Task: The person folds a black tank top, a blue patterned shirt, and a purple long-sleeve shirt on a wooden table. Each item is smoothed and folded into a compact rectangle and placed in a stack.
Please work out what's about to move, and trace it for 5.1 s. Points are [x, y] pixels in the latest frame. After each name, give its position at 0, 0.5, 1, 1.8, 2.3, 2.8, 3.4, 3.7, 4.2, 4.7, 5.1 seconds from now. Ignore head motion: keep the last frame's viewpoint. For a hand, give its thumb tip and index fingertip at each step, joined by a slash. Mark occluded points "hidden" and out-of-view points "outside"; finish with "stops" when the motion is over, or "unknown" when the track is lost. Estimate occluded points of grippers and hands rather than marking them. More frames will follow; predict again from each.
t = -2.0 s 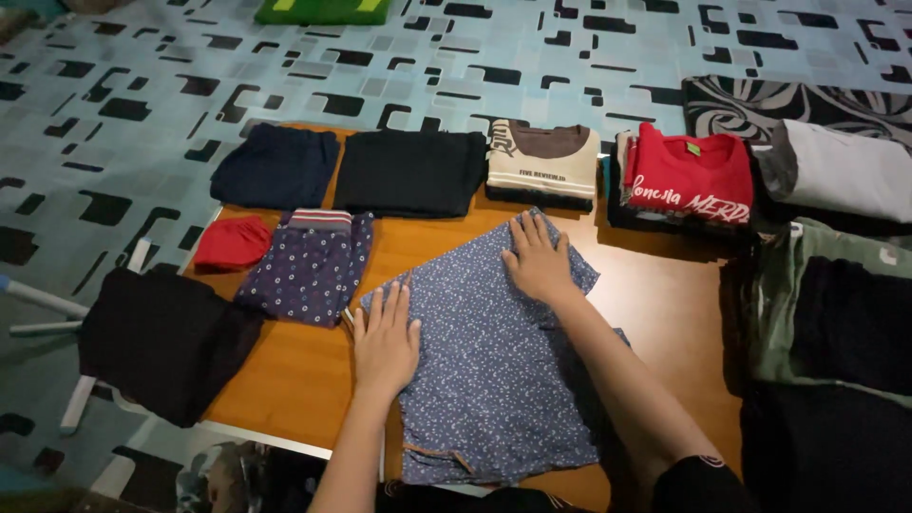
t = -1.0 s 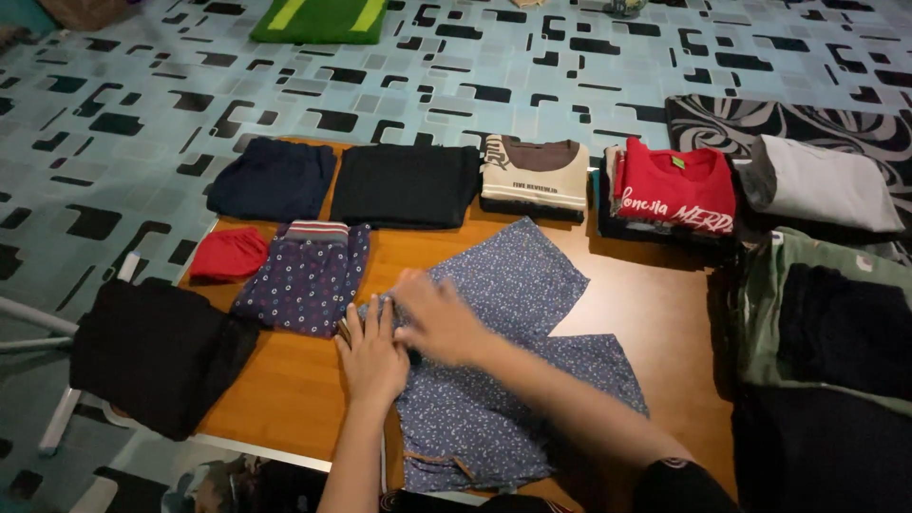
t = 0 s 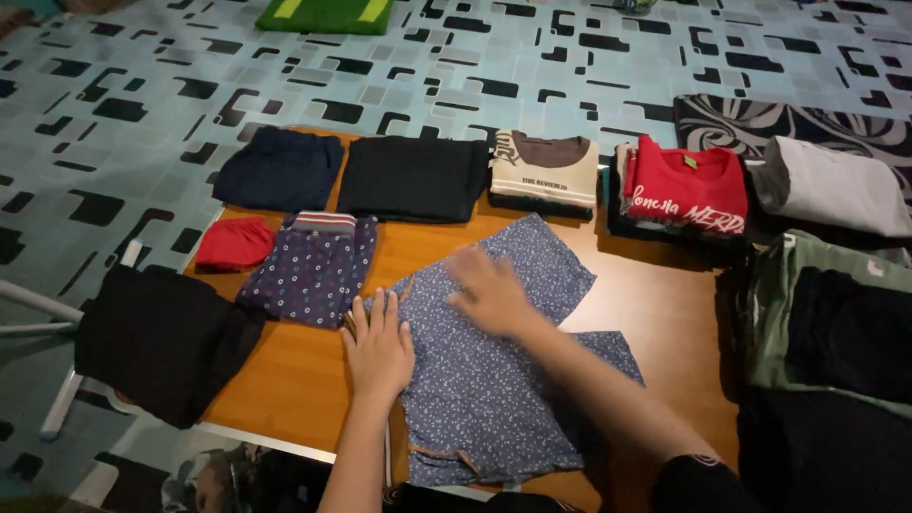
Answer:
blue patterned shorts: [487, 353] [487, 353] [487, 353] [487, 353] [487, 353] [487, 353] [510, 354] [512, 355] [513, 353] [503, 348] [503, 348]
left hand: [405, 328]/[393, 298] [410, 329]/[394, 297] [409, 335]/[399, 303] [471, 388]/[443, 337] [498, 441]/[457, 344] [500, 426]/[455, 342] [543, 321]/[550, 322] [541, 319]/[547, 320] [521, 327]/[534, 298] [508, 442]/[453, 353] [507, 447]/[448, 355]
right hand: [446, 301]/[442, 262] [403, 337]/[403, 293] [506, 262]/[508, 230] [507, 385]/[509, 335] [489, 410]/[491, 355] [584, 379]/[599, 331] [579, 382]/[598, 332] [579, 380]/[599, 332] [585, 373]/[606, 326] [494, 408]/[499, 349] [565, 363]/[588, 315]

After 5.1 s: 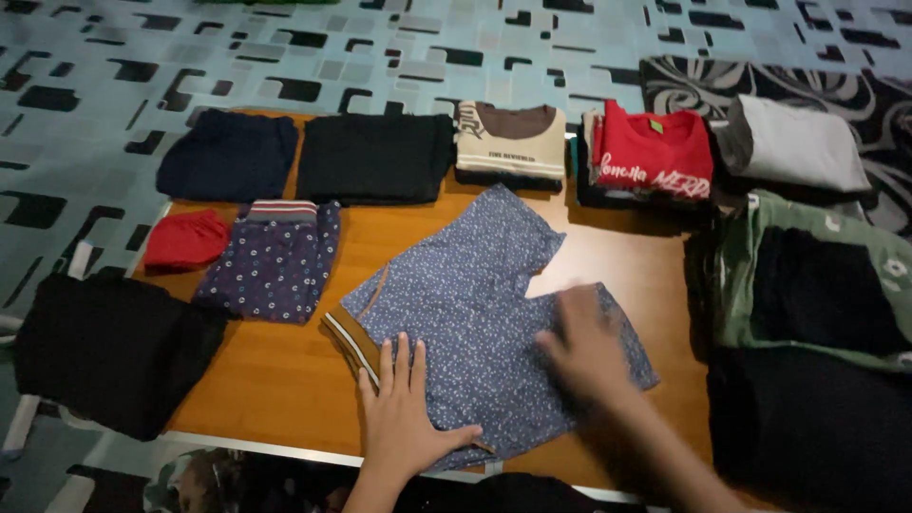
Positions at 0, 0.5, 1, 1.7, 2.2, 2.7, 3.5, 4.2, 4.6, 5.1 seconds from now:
left hand: [483, 426]/[419, 340] [483, 427]/[416, 340] [471, 421]/[416, 340] [463, 431]/[414, 342] [491, 404]/[429, 336] [493, 384]/[469, 335] [443, 386]/[434, 342] [451, 391]/[434, 343] [482, 415]/[432, 341] [483, 418]/[432, 341]
right hand: [537, 338]/[558, 288] [532, 346]/[539, 297] [444, 416]/[436, 358] [441, 417]/[432, 355] [558, 336]/[565, 290] unknown

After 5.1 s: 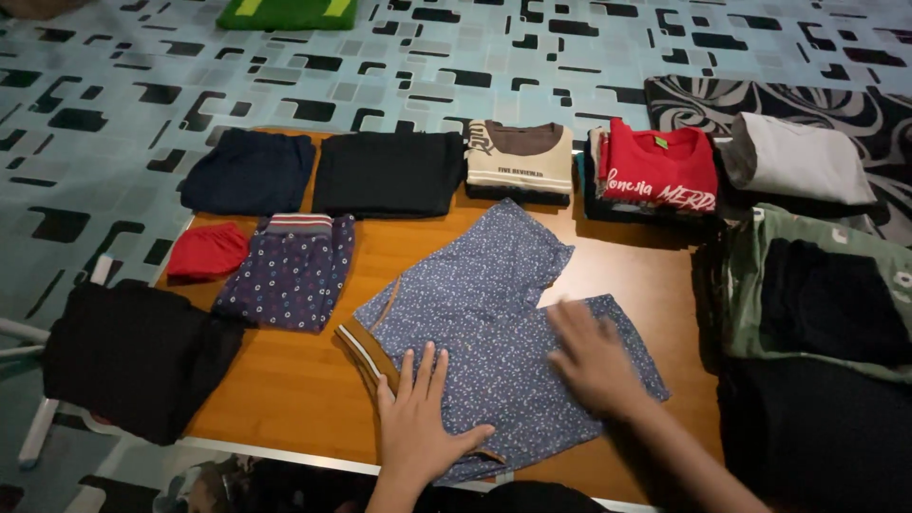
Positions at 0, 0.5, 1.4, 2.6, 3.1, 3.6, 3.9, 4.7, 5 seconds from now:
blue patterned shorts: [484, 339] [484, 339] [488, 340] [450, 307] stops
left hand: [495, 426]/[444, 349] [486, 424]/[442, 350] [451, 489]/[448, 466] [354, 317]/[351, 317] [439, 370]/[414, 311] [438, 350]/[400, 305] [432, 344]/[393, 305] [348, 336]/[336, 341] [378, 332]/[358, 320]
right hand: [547, 355]/[545, 309] [463, 417]/[455, 363] [487, 477]/[470, 391] [512, 231]/[522, 221] [535, 236]/[519, 199] [435, 317]/[423, 277] [503, 242]/[499, 217] [506, 218]/[511, 212] [500, 225]/[501, 216]

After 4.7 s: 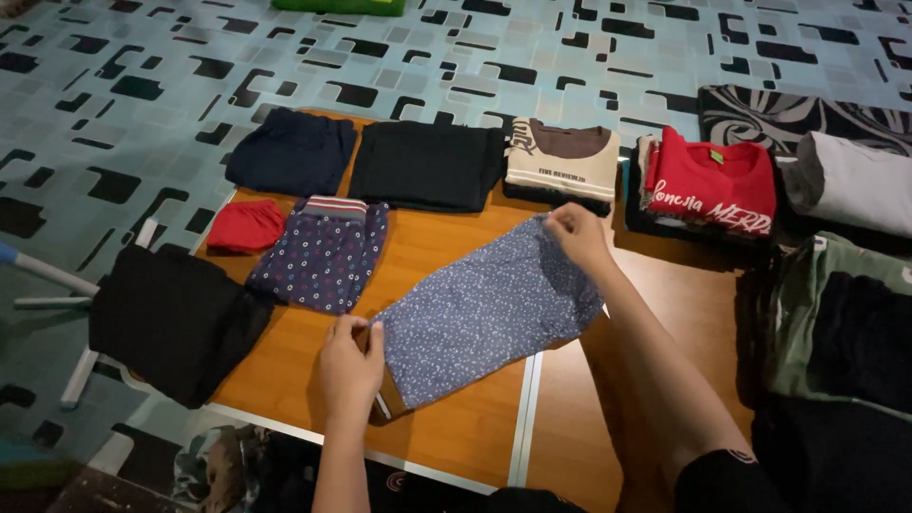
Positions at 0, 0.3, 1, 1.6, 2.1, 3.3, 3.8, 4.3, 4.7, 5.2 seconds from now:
left hand: [377, 325]/[365, 328] [408, 325]/[389, 310] [480, 357]/[445, 301] [466, 369]/[423, 305] [461, 363]/[421, 305] [465, 366]/[426, 309] [471, 370]/[411, 307] [469, 370]/[410, 309] [435, 345]/[410, 309] [432, 347]/[409, 309]
right hand: [546, 221]/[552, 216] [538, 228]/[541, 219] [441, 323]/[430, 282] [462, 290]/[472, 242] [517, 263]/[524, 230] [439, 315]/[428, 270] [524, 254]/[532, 222] [436, 314]/[432, 273] [509, 254]/[520, 222] [469, 288]/[469, 253]

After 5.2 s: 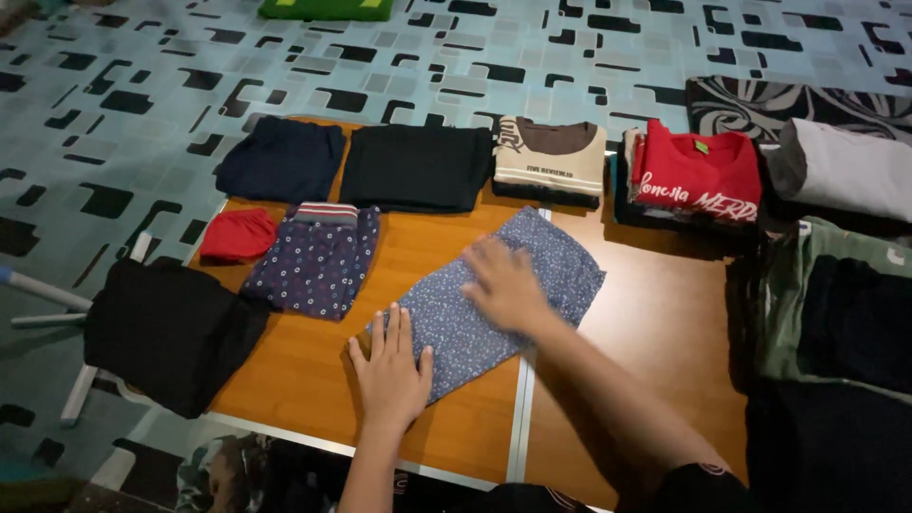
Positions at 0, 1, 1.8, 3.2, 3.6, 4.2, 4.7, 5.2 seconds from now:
left hand: [428, 346]/[404, 309] [493, 310]/[490, 272] [509, 357]/[480, 275] [472, 381]/[430, 298] stops
right hand: [463, 286]/[461, 251] [557, 307]/[572, 309] [463, 298]/[478, 261] [466, 299]/[491, 248] [493, 294]/[504, 254] [421, 336]/[418, 284] [469, 278]/[481, 236] [497, 263]/[499, 233]

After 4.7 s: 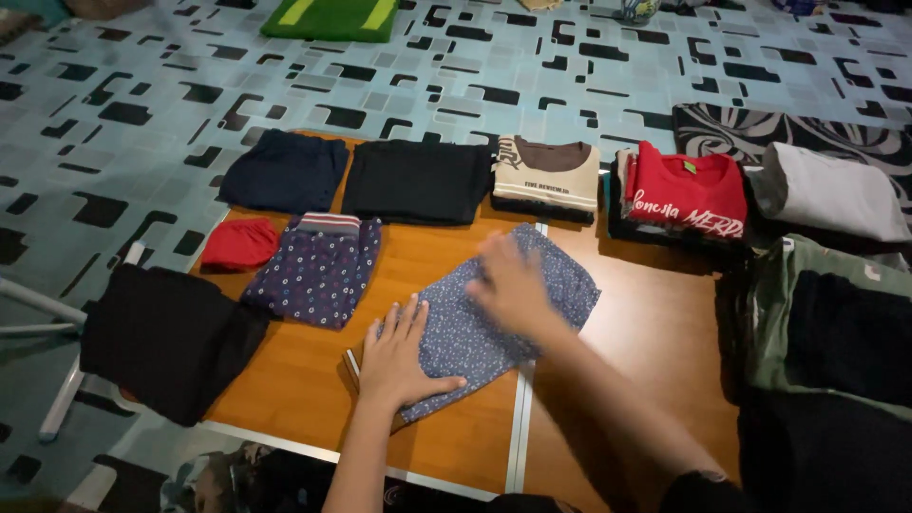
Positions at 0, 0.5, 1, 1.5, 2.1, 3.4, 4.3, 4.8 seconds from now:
left hand: [466, 386]/[424, 303] [465, 385]/[423, 305] [463, 385]/[422, 309] [406, 347]/[381, 340] [405, 345]/[379, 309] [452, 398]/[396, 325] stops
right hand: [465, 285]/[477, 245] [492, 272]/[495, 243] [423, 339]/[421, 290] [511, 275]/[519, 244] [498, 278]/[511, 242] [449, 310]/[443, 274] [494, 287]/[502, 250] [395, 362]/[388, 306]

